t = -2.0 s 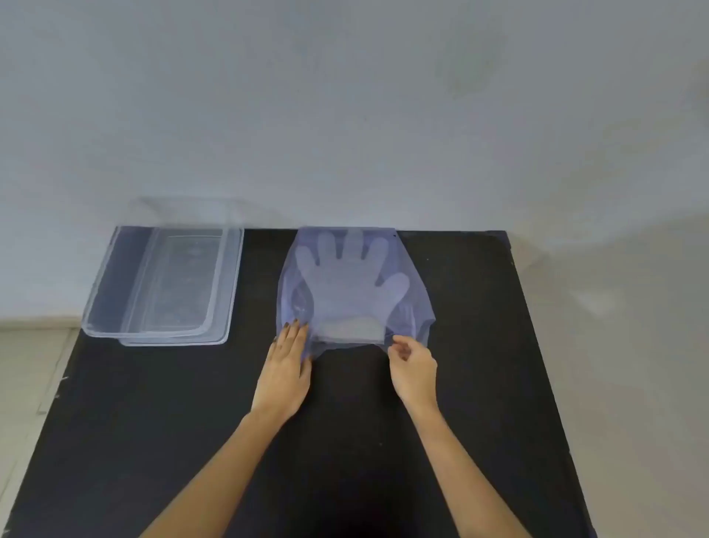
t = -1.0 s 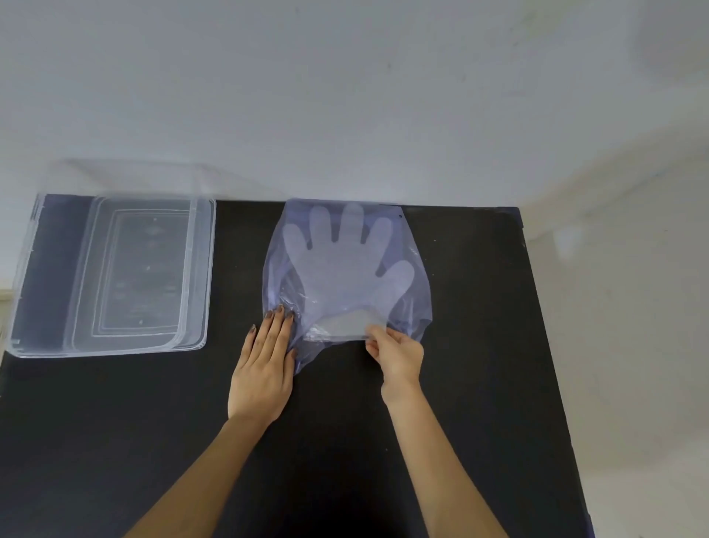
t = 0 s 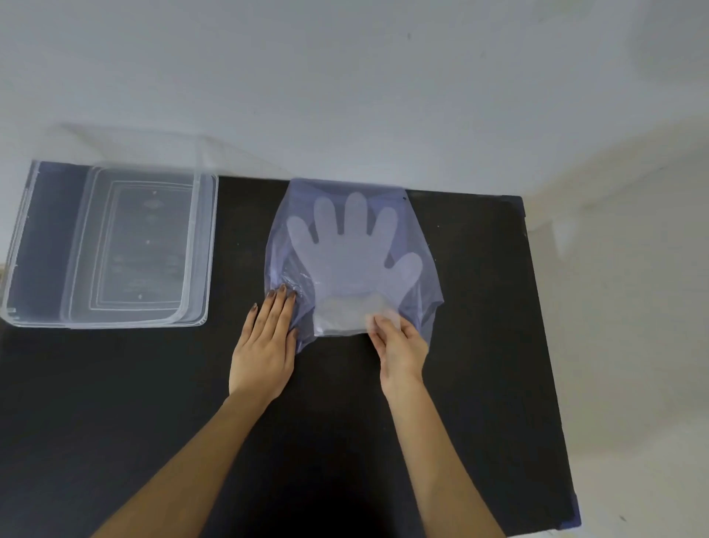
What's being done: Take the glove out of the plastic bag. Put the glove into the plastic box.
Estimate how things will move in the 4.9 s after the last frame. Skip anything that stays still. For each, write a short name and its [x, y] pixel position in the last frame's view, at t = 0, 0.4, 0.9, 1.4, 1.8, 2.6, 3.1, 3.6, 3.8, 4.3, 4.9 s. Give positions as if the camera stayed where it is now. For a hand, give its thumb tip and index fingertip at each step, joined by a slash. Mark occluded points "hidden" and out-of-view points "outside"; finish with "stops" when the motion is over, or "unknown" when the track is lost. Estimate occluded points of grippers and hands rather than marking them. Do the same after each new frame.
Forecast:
clear plastic glove: [351, 270] [352, 293] [355, 339] [362, 355] [378, 387] [358, 438] [353, 436] [351, 432] [352, 434] [357, 437] [356, 447]
clear plastic glove: [351, 272] [352, 296] [355, 346] [366, 370] [389, 413] [368, 467] [365, 468] [366, 465] [367, 470] outside outside
left hand: [291, 330]/[286, 293] [292, 329]/[288, 294] [291, 323]/[288, 292] [327, 382]/[328, 359] [349, 425]/[343, 393] [335, 502]/[320, 457] [367, 533]/[368, 504] [390, 507]/[389, 499] [390, 505]/[390, 499] [394, 507]/[396, 498] [317, 487]/[318, 462]
right hand: [375, 318]/[380, 313] [390, 340]/[391, 335] [394, 388]/[400, 378] [406, 399]/[412, 387] [438, 427]/[449, 410] [419, 506]/[423, 473] [431, 488]/[422, 475] [427, 491]/[412, 478] [428, 491]/[414, 480] [408, 477]/[403, 479] [409, 475]/[403, 462]

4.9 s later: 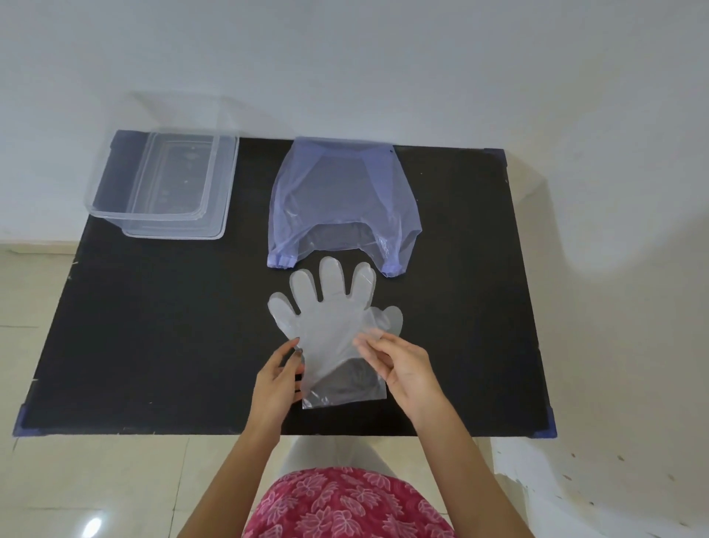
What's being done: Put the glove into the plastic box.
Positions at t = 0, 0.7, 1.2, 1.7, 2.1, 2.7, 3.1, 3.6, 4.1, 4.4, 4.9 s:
clear plastic glove: [331, 328] [334, 333] [327, 340] [252, 255] [131, 176] [97, 69] [126, 101] [140, 140] [154, 154] [162, 160] [176, 166]
left hand: [295, 349]/[300, 336] [311, 363]/[306, 337] [289, 360]/[277, 321] [208, 281]/[191, 243] [78, 191]/[68, 153] [46, 80]/[39, 36] [85, 123]/[70, 60] [106, 161]/[101, 98] [137, 172]/[126, 124] [155, 175]/[160, 150] [178, 199]/[178, 170]
right hand: [369, 339]/[366, 331] [368, 357]/[364, 323] [363, 346]/[359, 302] [299, 241]/[298, 199] [181, 170]/[201, 131] [132, 80]/[173, 47] [154, 131]/[185, 94] [161, 167]/[182, 125] [161, 181]/[166, 152] [171, 190]/[184, 158] [175, 200]/[195, 166]

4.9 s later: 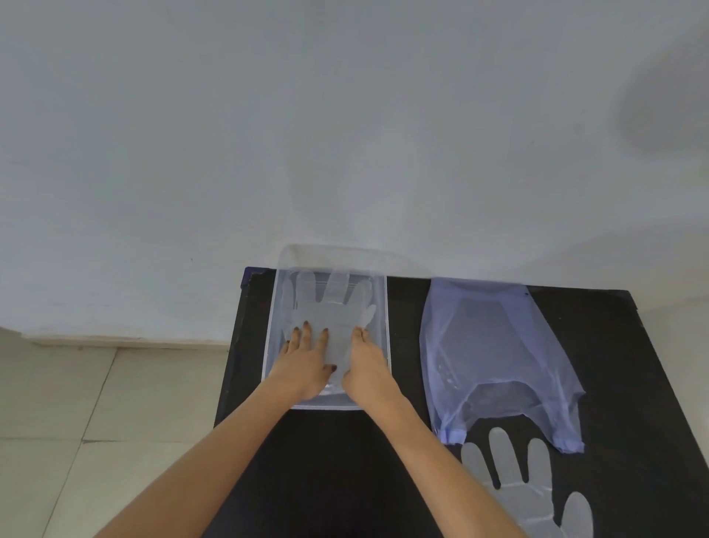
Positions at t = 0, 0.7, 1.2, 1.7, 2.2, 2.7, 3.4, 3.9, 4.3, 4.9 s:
left hand: [334, 362]/[326, 323] [336, 361]/[345, 315] [356, 370]/[374, 340] [364, 370]/[375, 326] [353, 318]/[344, 279] [357, 324]/[343, 278] [358, 330]/[334, 289] [363, 333]/[350, 292] [368, 355]/[364, 310] [399, 397]/[400, 359]
right hand: [341, 370]/[353, 325] [372, 358]/[372, 343] [381, 356]/[387, 332] [382, 359]/[388, 333] [379, 362]/[388, 336] [379, 364]/[389, 335] [378, 363]/[390, 336] [381, 362]/[390, 335] [381, 362]/[391, 334] [438, 411]/[437, 385]

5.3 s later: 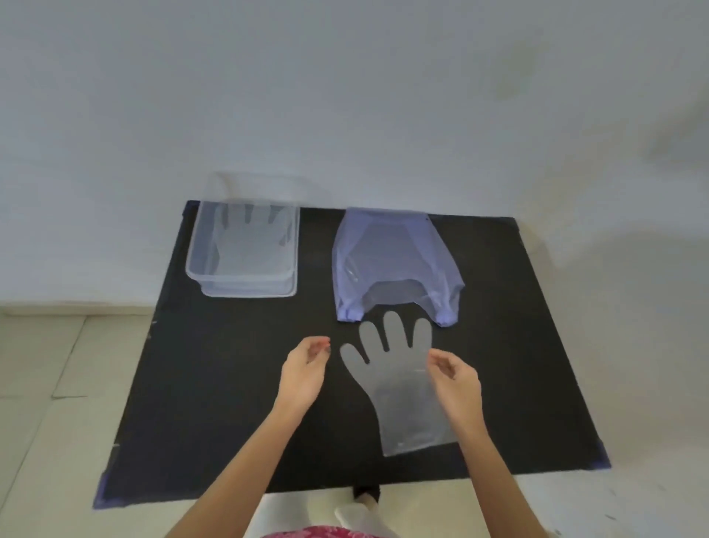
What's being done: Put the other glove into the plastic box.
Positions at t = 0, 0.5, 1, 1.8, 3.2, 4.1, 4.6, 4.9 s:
clear plastic glove: [403, 385] [398, 384] [401, 382] [399, 385] [312, 272] [258, 187] [256, 209] [257, 226]
left hand: [324, 351]/[330, 341] [380, 424]/[374, 412] [376, 428]/[373, 415] [391, 418]/[391, 403] [267, 263]/[260, 243] [203, 171]/[206, 156] [206, 219]/[199, 173] [209, 233]/[204, 191]
right hand: [429, 366]/[428, 354] [453, 413]/[453, 416] [450, 411]/[445, 411] [448, 407]/[449, 381] [352, 259]/[354, 230] [275, 173]/[287, 154] [274, 219]/[285, 195] [280, 228]/[280, 207]

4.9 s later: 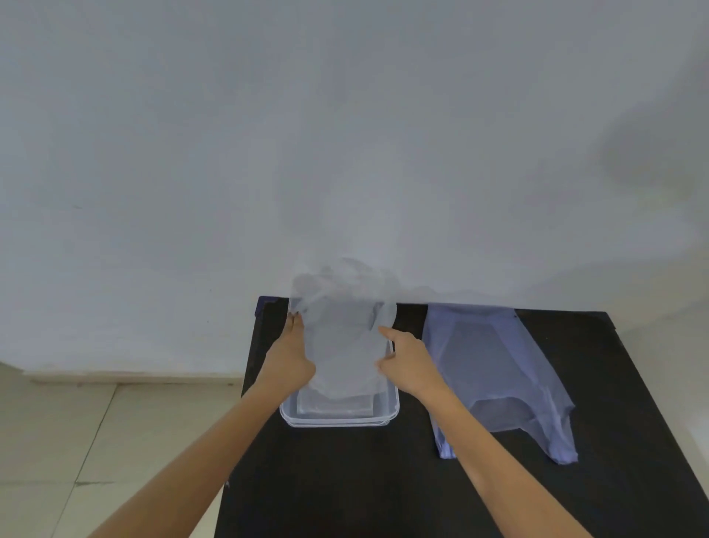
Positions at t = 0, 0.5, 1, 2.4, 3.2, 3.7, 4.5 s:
clear plastic glove: [341, 335] [341, 352] stops
left hand: [306, 362]/[297, 308] [314, 364]/[300, 314] [334, 376]/[339, 338] [358, 391]/[377, 353] [350, 387]/[341, 335] [356, 390]/[354, 336] [367, 387]/[378, 351]
right hand: [388, 360]/[381, 327] [370, 371]/[363, 365] [357, 380]/[361, 356] [391, 368]/[386, 345] stops

